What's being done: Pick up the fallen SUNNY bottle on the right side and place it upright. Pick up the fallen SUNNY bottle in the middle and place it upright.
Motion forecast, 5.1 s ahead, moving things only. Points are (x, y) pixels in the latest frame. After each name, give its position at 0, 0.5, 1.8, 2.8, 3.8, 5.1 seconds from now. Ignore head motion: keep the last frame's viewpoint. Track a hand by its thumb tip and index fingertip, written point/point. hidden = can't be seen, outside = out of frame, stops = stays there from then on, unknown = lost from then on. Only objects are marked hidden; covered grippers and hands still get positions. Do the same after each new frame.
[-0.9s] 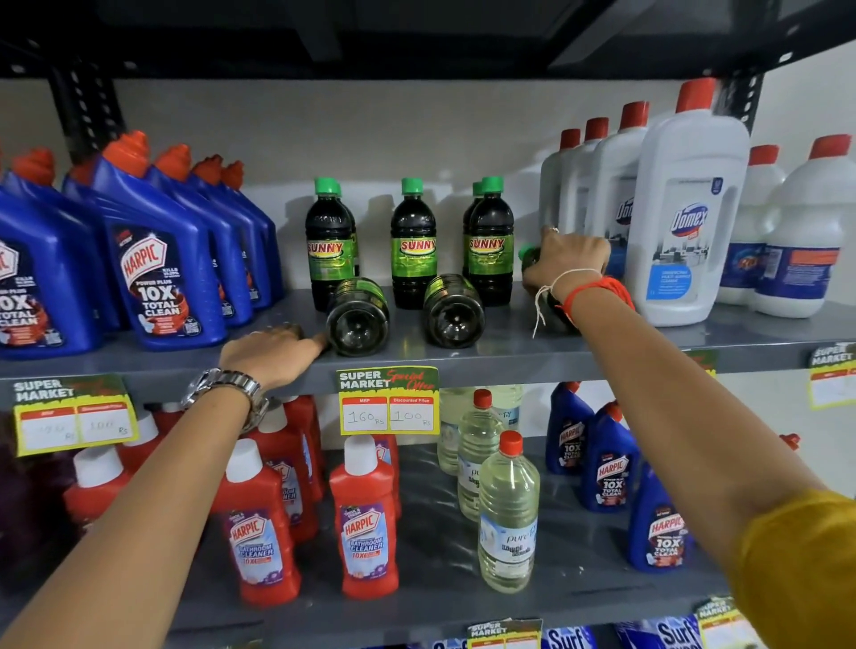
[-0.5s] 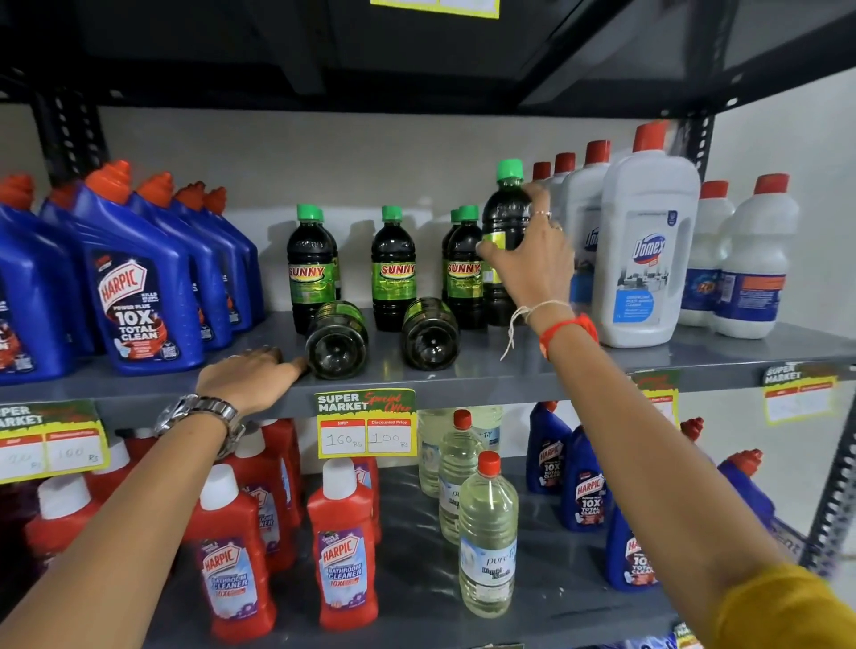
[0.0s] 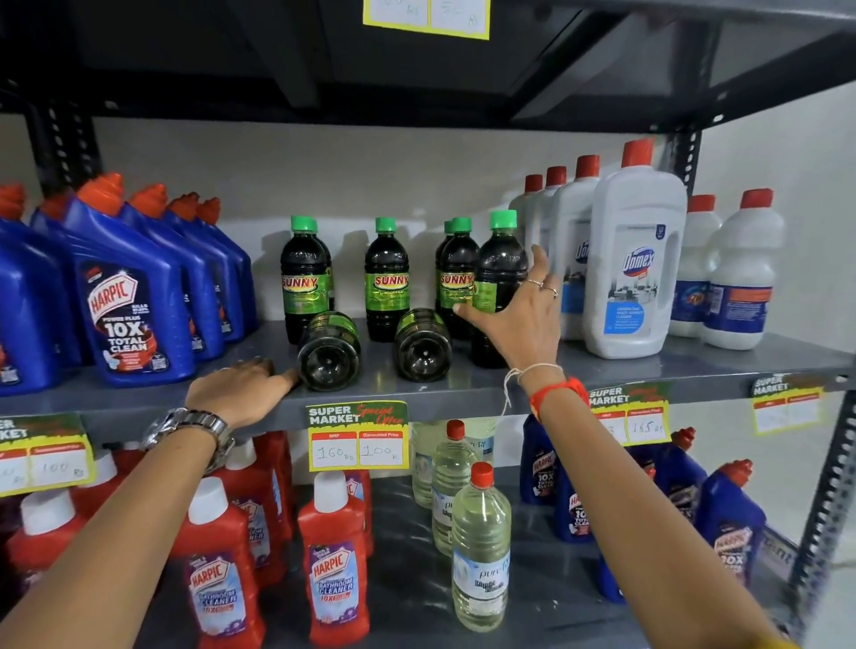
dark SUNNY bottle with green cap: (423, 344) (423, 344) (423, 344) (424, 347) (395, 296) (397, 293)
left hand: (291, 382)/(279, 382) (299, 370)/(275, 386) (300, 368)/(276, 379) (304, 368)/(272, 379) (301, 366)/(269, 378) (293, 373)/(279, 371)
right hand: (460, 304)/(533, 247) (484, 323)/(515, 295) (463, 325)/(511, 291) (368, 343)/(412, 322) (350, 325)/(425, 251) (379, 296)/(427, 240)

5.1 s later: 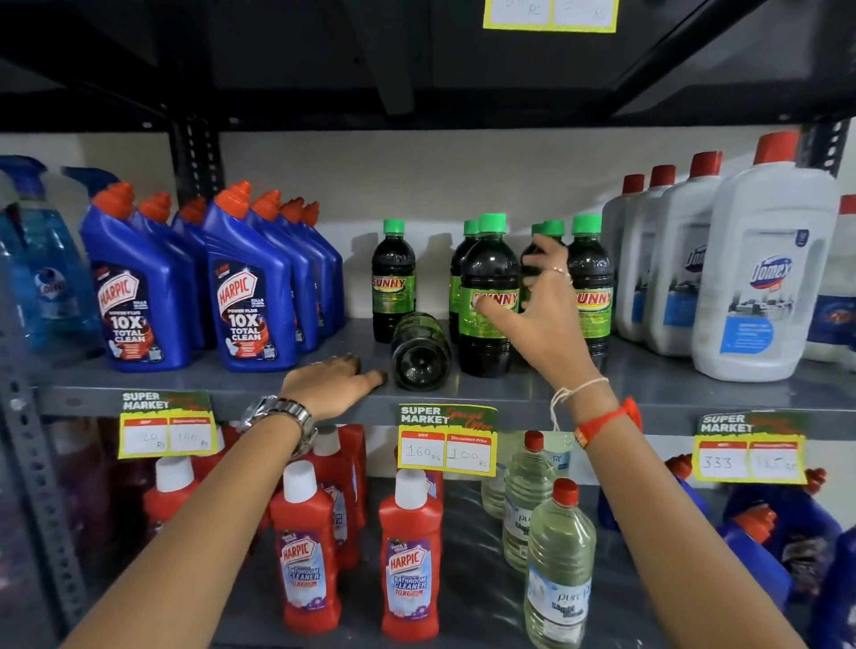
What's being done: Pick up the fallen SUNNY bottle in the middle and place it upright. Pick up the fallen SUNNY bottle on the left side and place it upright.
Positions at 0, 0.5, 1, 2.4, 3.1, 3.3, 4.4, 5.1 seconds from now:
dark SUNNY bottle with green cap: (420, 351) (420, 354) (424, 355) (383, 295) (388, 294) (387, 293) (385, 294) (380, 294)
left hand: (385, 371)/(367, 367) (365, 374)/(339, 374) (364, 372)/(341, 361) (363, 374)/(342, 365) (363, 372)/(339, 376) (365, 372)/(342, 370) (403, 363)/(380, 333) (396, 368)/(370, 335)
right hand: (474, 299)/(524, 244) (380, 342)/(400, 313) (379, 338)/(406, 327) (377, 313)/(404, 284) (363, 325)/(415, 283) (360, 332)/(408, 287) (473, 360)/(507, 326) (468, 358)/(505, 320)

